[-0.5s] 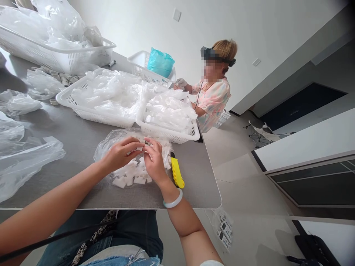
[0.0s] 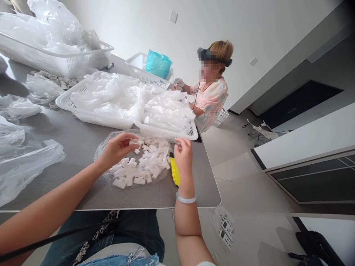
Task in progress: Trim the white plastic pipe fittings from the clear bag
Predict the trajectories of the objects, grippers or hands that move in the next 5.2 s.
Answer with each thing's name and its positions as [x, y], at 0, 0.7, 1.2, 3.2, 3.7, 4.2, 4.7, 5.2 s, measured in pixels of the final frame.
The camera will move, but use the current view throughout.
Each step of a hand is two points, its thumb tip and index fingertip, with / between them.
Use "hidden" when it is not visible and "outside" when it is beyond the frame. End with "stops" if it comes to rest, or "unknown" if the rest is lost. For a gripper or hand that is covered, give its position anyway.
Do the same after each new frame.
white plastic pipe fitting: [135, 142] [138, 142] [138, 144] [141, 149] [140, 149] [139, 147] stops
yellow utility knife: [175, 169] [162, 146] [150, 148] [150, 152] stops
left hand: [138, 146]/[138, 141] [136, 146]/[141, 137] [136, 147]/[139, 139] [141, 154]/[145, 146] [141, 154]/[146, 145] [141, 149]/[144, 144] [140, 149]/[141, 145] [142, 149]/[140, 146]
right hand: [176, 147]/[171, 140] [161, 148]/[156, 138] [147, 149]/[143, 145] [141, 150]/[149, 160] stops

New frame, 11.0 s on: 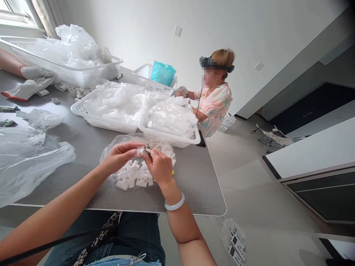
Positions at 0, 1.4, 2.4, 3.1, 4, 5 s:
left hand: [138, 151]/[142, 145] [139, 153]/[143, 149] [139, 150]/[141, 152] [141, 160]/[145, 146] unknown

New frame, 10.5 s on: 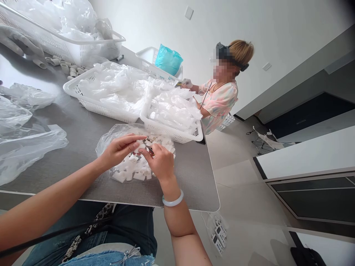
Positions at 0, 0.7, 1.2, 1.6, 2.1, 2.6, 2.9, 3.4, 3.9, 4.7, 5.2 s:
white plastic pipe fitting: [141, 144] [141, 145] [135, 138] [133, 137] [134, 142] [130, 130] [133, 135] [139, 132] [139, 134] [134, 123] [136, 128]
yellow utility knife: [151, 151] [150, 151] [173, 155] [173, 163] [176, 164] stops
left hand: [142, 146]/[147, 140] [141, 141]/[143, 139] [137, 137]/[139, 132] [136, 136]/[137, 132] [139, 138]/[143, 136] [132, 128]/[135, 124] [135, 131]/[141, 129] [136, 131]/[140, 126] [138, 138]/[138, 128] [135, 120]/[131, 120] [134, 125]/[135, 124]
right hand: [138, 150]/[149, 157] [138, 149]/[148, 157] [177, 142]/[173, 147] [175, 141]/[172, 144] [133, 145]/[131, 144] [162, 140]/[151, 138] [141, 148]/[129, 149] [144, 141]/[135, 140] [146, 146]/[135, 152] [148, 152]/[133, 151] [135, 151]/[126, 149]

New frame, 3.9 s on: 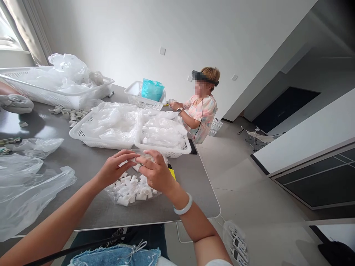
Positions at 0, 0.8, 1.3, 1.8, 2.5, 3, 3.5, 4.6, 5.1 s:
white plastic pipe fitting: [137, 160] [132, 151] [134, 155] [129, 151] [142, 153] [141, 157] [140, 159] [140, 155] [134, 135]
left hand: [137, 164]/[136, 156] [132, 149]/[130, 150] [133, 153]/[133, 152] [132, 152]/[129, 150] [141, 156]/[140, 152] [139, 158]/[140, 158] [137, 157]/[140, 153] [124, 140]/[124, 137] [107, 104]/[105, 111]
right hand: [144, 168]/[136, 175] [146, 173]/[134, 175] [136, 175]/[128, 174] [148, 164]/[140, 163] [145, 154]/[143, 146] [150, 155]/[144, 154] [143, 157]/[142, 158] [140, 152]/[138, 153] [131, 134]/[130, 136]

